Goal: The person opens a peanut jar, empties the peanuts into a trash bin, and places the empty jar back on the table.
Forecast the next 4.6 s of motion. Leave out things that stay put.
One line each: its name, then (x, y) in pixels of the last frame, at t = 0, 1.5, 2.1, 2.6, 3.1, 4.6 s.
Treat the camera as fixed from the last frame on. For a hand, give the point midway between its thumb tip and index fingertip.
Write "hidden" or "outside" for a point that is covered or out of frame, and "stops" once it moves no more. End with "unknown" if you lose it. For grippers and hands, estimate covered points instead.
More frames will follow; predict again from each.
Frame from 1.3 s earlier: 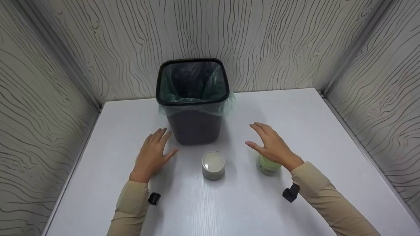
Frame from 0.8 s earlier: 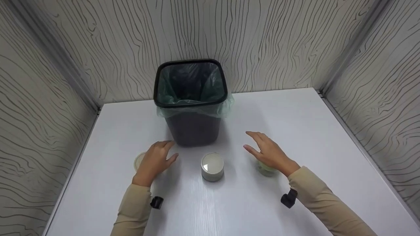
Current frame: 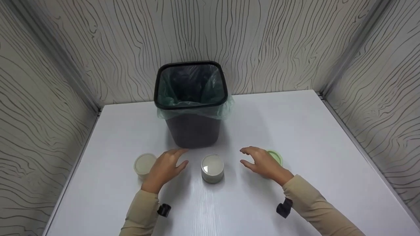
left hand: (193, 161) (212, 170) (218, 173) (221, 173) (220, 171) (220, 169)
right hand: (246, 162) (237, 175) (235, 179) (234, 179) (234, 180) (230, 181)

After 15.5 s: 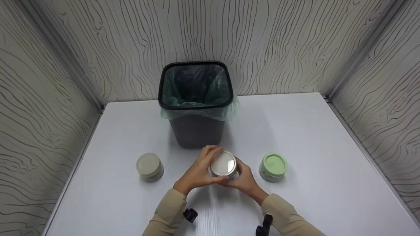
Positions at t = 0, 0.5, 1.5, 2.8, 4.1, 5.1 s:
left hand: (231, 168) (231, 170) (230, 172) (230, 171) (224, 170) (221, 170)
right hand: (228, 173) (229, 174) (229, 175) (231, 176) (237, 175) (237, 175)

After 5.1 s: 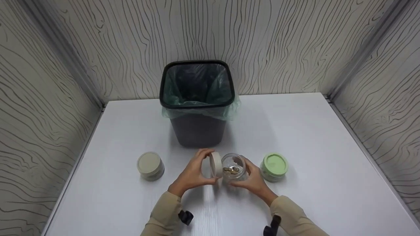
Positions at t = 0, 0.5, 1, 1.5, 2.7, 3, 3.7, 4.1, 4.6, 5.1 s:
beige jar lid: (216, 165) (214, 165) (212, 164) (211, 164) (206, 165) (206, 165) stops
left hand: (222, 169) (220, 169) (217, 169) (216, 170) (209, 171) (209, 172) (208, 174) (208, 175) (208, 175) (207, 171)

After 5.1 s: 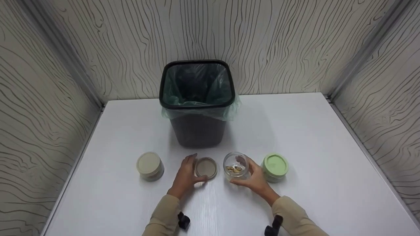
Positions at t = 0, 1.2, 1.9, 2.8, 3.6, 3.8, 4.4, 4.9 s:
clear peanut jar: (236, 167) (239, 163) (238, 160) (240, 156) (242, 154) (242, 152) (243, 147) (249, 132)
left hand: (207, 171) (190, 150) (178, 130) (169, 108) stops
right hand: (240, 173) (243, 170) (242, 167) (242, 162) (245, 160) (245, 159) (247, 153) (253, 138)

